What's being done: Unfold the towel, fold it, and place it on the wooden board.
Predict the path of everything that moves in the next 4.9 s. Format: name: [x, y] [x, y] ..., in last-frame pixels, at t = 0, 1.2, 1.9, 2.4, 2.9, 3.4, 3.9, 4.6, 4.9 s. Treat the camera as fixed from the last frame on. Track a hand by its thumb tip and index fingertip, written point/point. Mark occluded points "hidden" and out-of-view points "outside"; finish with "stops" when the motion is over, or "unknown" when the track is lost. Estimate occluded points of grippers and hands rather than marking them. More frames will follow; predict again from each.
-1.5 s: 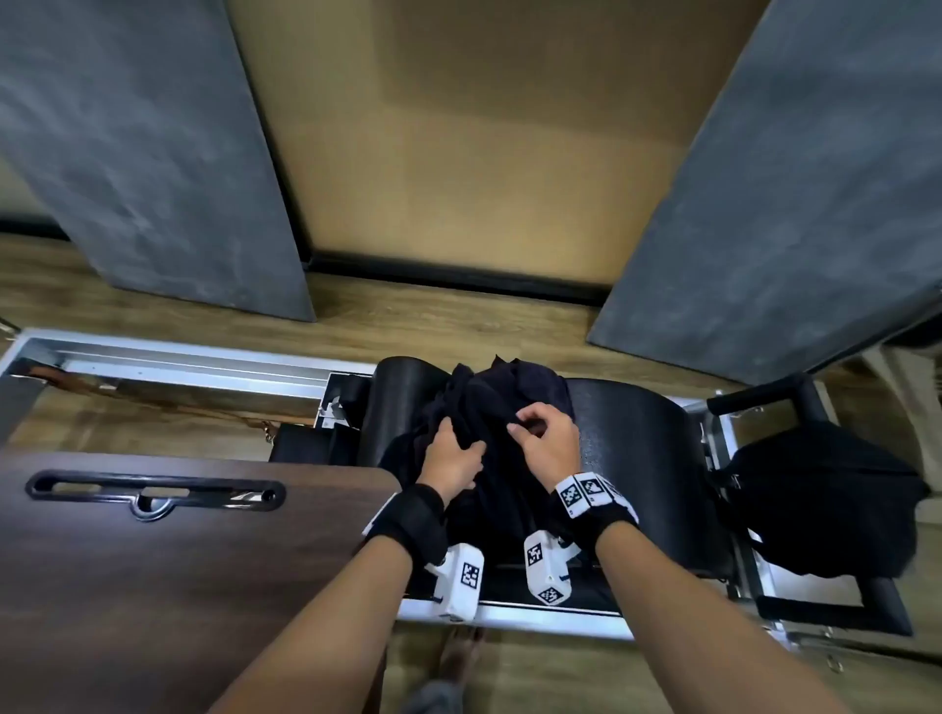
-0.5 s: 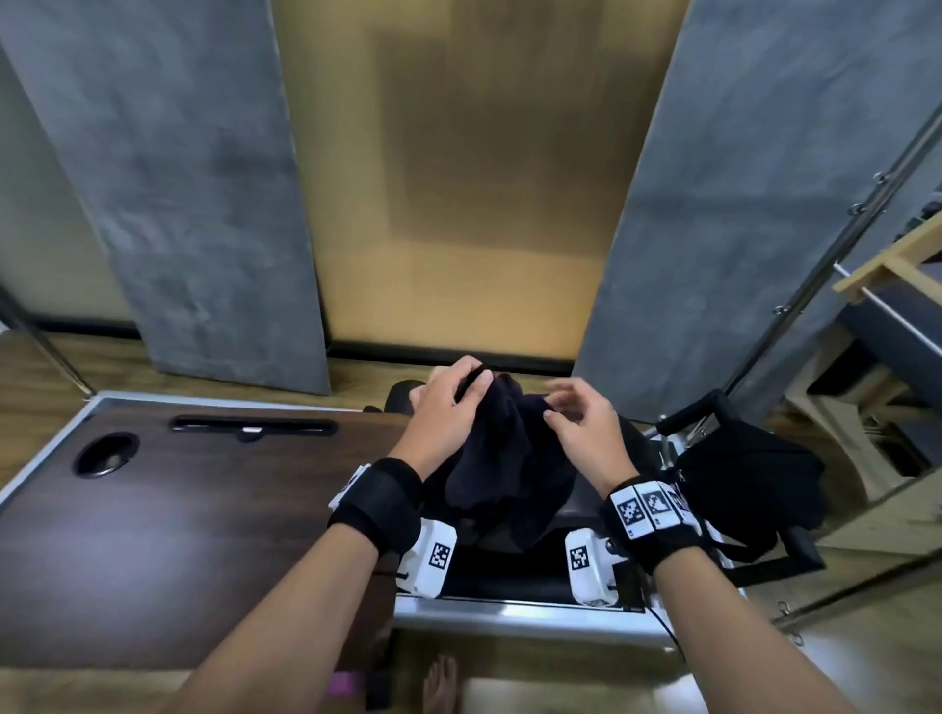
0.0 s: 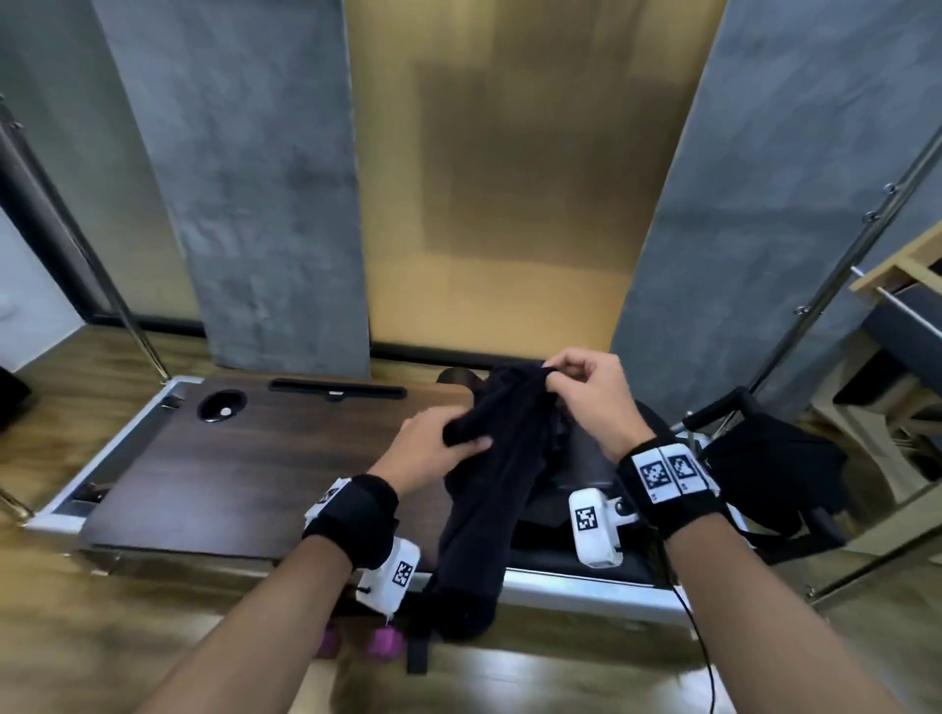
black towel with white logo: [493, 486] [251, 570] [253, 502] [315, 477] [325, 477] [304, 480] [300, 496] [295, 475] [308, 474]
left hand: [484, 444]/[473, 443] [152, 498]/[129, 502] [152, 392]/[143, 394] [245, 381]/[248, 386] [275, 376]/[272, 372] [246, 463]/[239, 474] [211, 539]/[210, 527] [278, 399]/[276, 401] [284, 419]/[286, 407]
right hand: [550, 385]/[542, 384] [404, 447]/[412, 448] [404, 414]/[405, 425] [416, 395]/[415, 403] [419, 394]/[424, 388] [383, 483]/[379, 479] [393, 554]/[400, 548] [367, 407]/[368, 411] [378, 423]/[380, 420]

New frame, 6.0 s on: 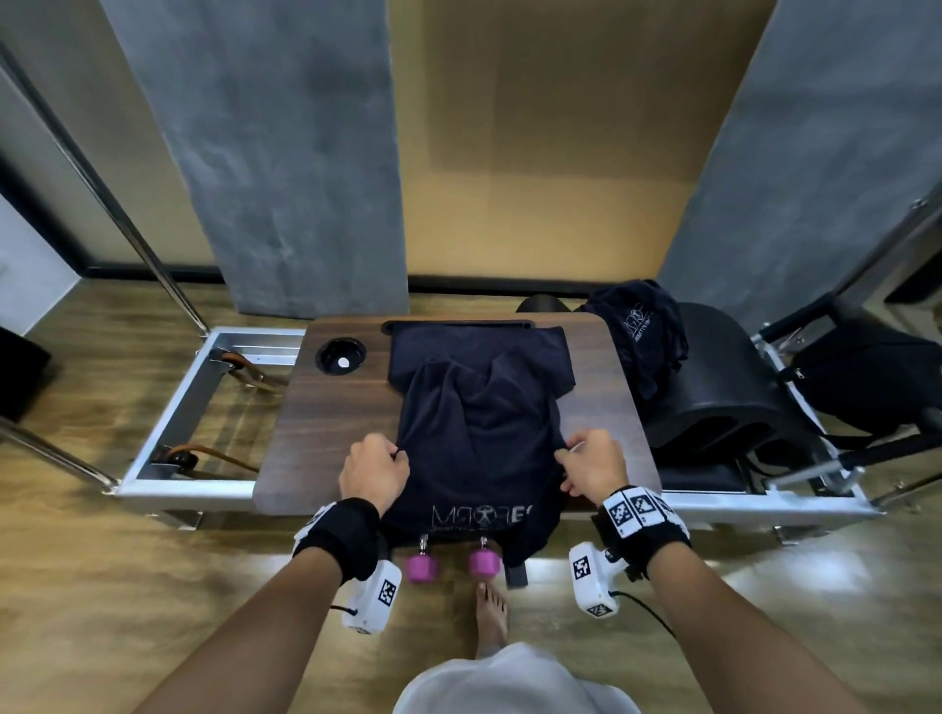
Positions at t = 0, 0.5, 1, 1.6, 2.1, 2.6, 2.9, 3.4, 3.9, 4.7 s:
black towel with white logo: [478, 434] [474, 429] [472, 426] [484, 372] [486, 381] [485, 375] [478, 332] [466, 303] [476, 357] [479, 410]
left hand: [396, 448]/[394, 447] [424, 485]/[414, 480] [383, 519]/[395, 494] [392, 326]/[393, 328] [407, 331]/[398, 331] [408, 324]/[396, 318] [389, 275]/[379, 271] [343, 226]/[328, 234] [327, 234]/[320, 250] [362, 419]/[362, 430]
right hand: [564, 452]/[571, 449] [529, 494]/[526, 479] [559, 488]/[545, 478] [584, 331]/[584, 330] [556, 330]/[560, 325] [565, 329]/[568, 323] [589, 290]/[584, 286] [626, 241]/[632, 241] [643, 246]/[642, 255] [607, 432]/[607, 440]

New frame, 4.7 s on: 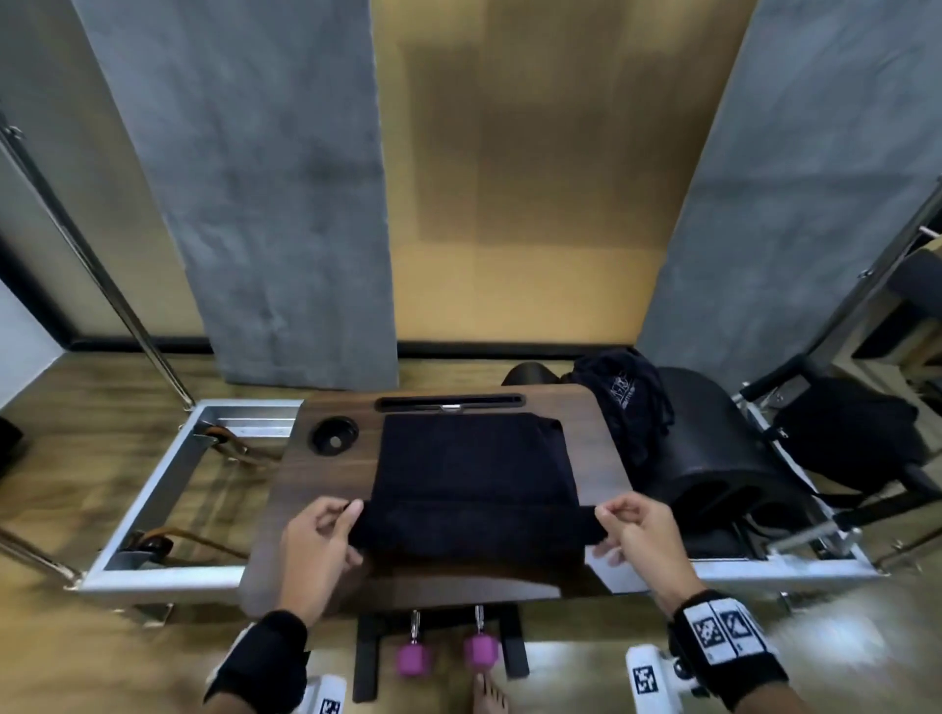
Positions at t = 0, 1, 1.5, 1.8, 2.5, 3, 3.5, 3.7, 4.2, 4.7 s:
black towel with white logo: [474, 493] [480, 480] [478, 485] [477, 485] [480, 464] [463, 492] [461, 502] [461, 503] [459, 497] [459, 493]
left hand: [355, 507]/[355, 519] [455, 475]/[444, 439] [414, 473]/[405, 472] [407, 466]/[394, 468] [452, 451]/[445, 453] [441, 486]/[430, 455] [448, 621]/[444, 585] [438, 599]/[438, 593] [426, 546]/[408, 545] [456, 575]/[449, 561]
right hand: [603, 512]/[604, 521] [551, 430]/[558, 435] [555, 489]/[561, 479] [564, 482]/[574, 475] [549, 439]/[539, 435] [514, 553]/[497, 554] [480, 618]/[479, 564] [487, 614]/[483, 563] [515, 556]/[502, 557] [510, 540]/[498, 546]

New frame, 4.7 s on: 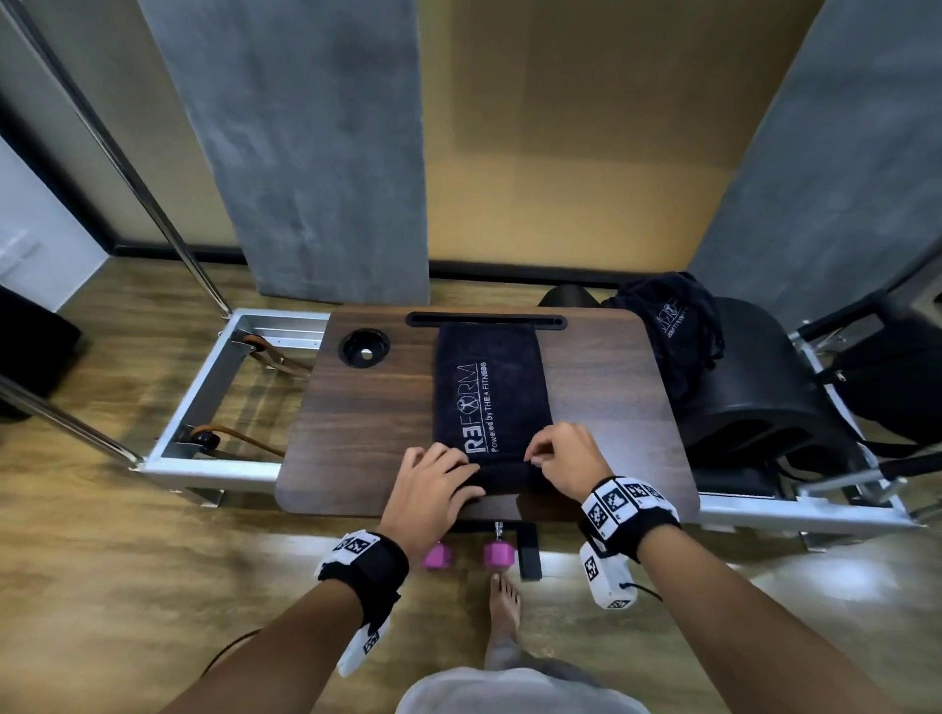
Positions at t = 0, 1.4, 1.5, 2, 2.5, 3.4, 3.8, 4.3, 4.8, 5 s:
black towel with white logo: [490, 409] [490, 395] [490, 391] [491, 384] [489, 367] [483, 357] [429, 341] [390, 336] stops
left hand: [483, 486]/[476, 473] [468, 404]/[465, 400] [475, 411]/[467, 393] [463, 372]/[451, 376] [461, 354]/[448, 334] [460, 309]/[441, 330] [396, 296]/[376, 304] [345, 290]/[339, 308] stops
right hand: [539, 458]/[527, 463] [520, 409]/[512, 404] [525, 396]/[513, 389] [516, 404]/[513, 368] [519, 350]/[524, 337] [516, 323]/[529, 337] [455, 311]/[470, 312] [420, 304]/[431, 311] stops

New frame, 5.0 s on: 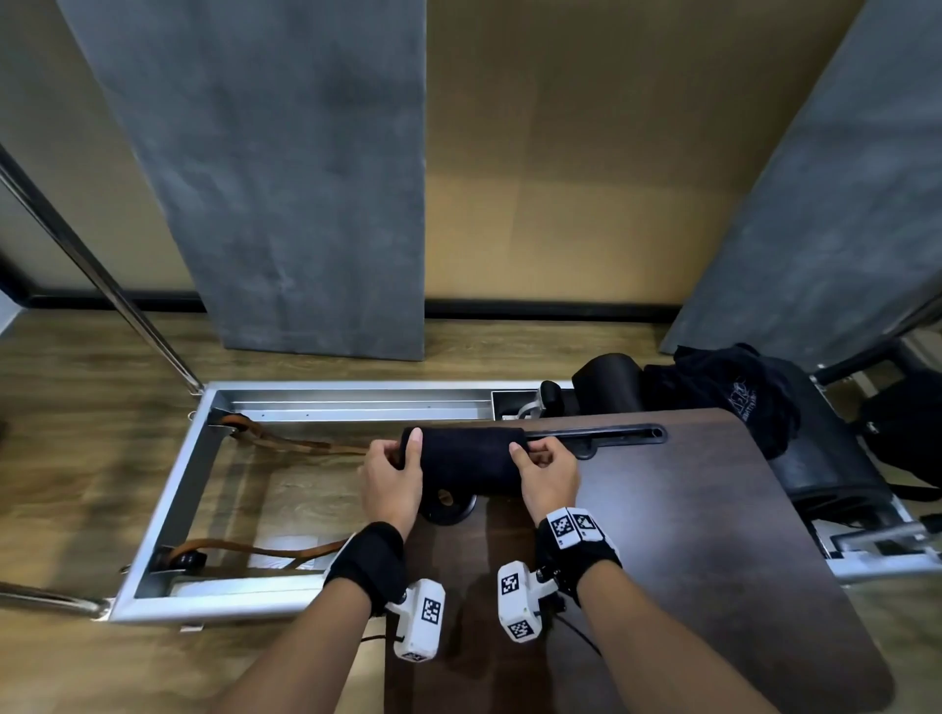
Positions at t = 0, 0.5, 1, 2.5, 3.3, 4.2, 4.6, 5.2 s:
black towel with white logo: [736, 395] [736, 395] [736, 395] [800, 400] outside outside outside outside
left hand: [413, 430]/[404, 448] [407, 447]/[396, 453] [610, 471]/[605, 494] [830, 411]/[825, 407] outside outside outside outside
right hand: [517, 445]/[525, 454] [531, 450]/[545, 447] [634, 462]/[631, 459] [910, 335]/[895, 341] outside outside outside outside

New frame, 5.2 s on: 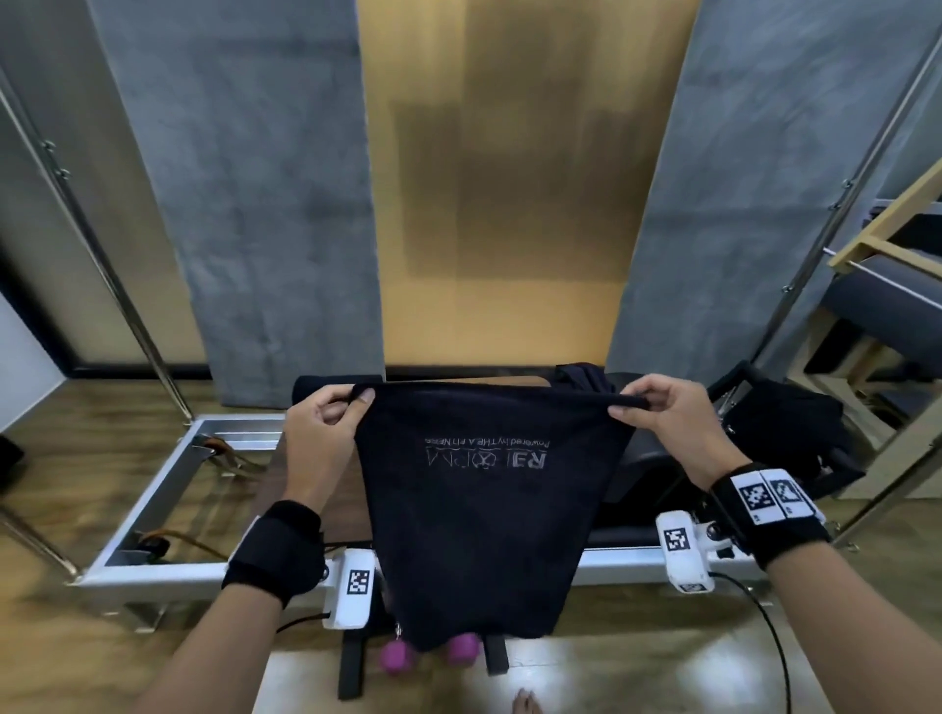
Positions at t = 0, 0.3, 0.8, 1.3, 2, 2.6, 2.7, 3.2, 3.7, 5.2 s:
black towel with white logo: [483, 501] [470, 474] [466, 448] [468, 449] [468, 463] [469, 454] [471, 450] [470, 459] [470, 457] [473, 406]
left hand: [367, 393]/[363, 394] [357, 382]/[361, 385] [381, 379]/[384, 380] [402, 384]/[391, 372] [403, 497]/[402, 498] [423, 425]/[426, 430] [431, 395]/[434, 400] [408, 471]/[399, 470] [382, 466]/[384, 464] [411, 375]/[412, 365]
right hand: [609, 413]/[625, 406] [584, 377]/[591, 372] [541, 369]/[543, 370] [531, 378]/[530, 368] [547, 502]/[552, 495] [520, 428]/[521, 431] [508, 393]/[510, 397] [525, 471]/[538, 465] [554, 452]/[560, 446] [534, 374]/[530, 363]

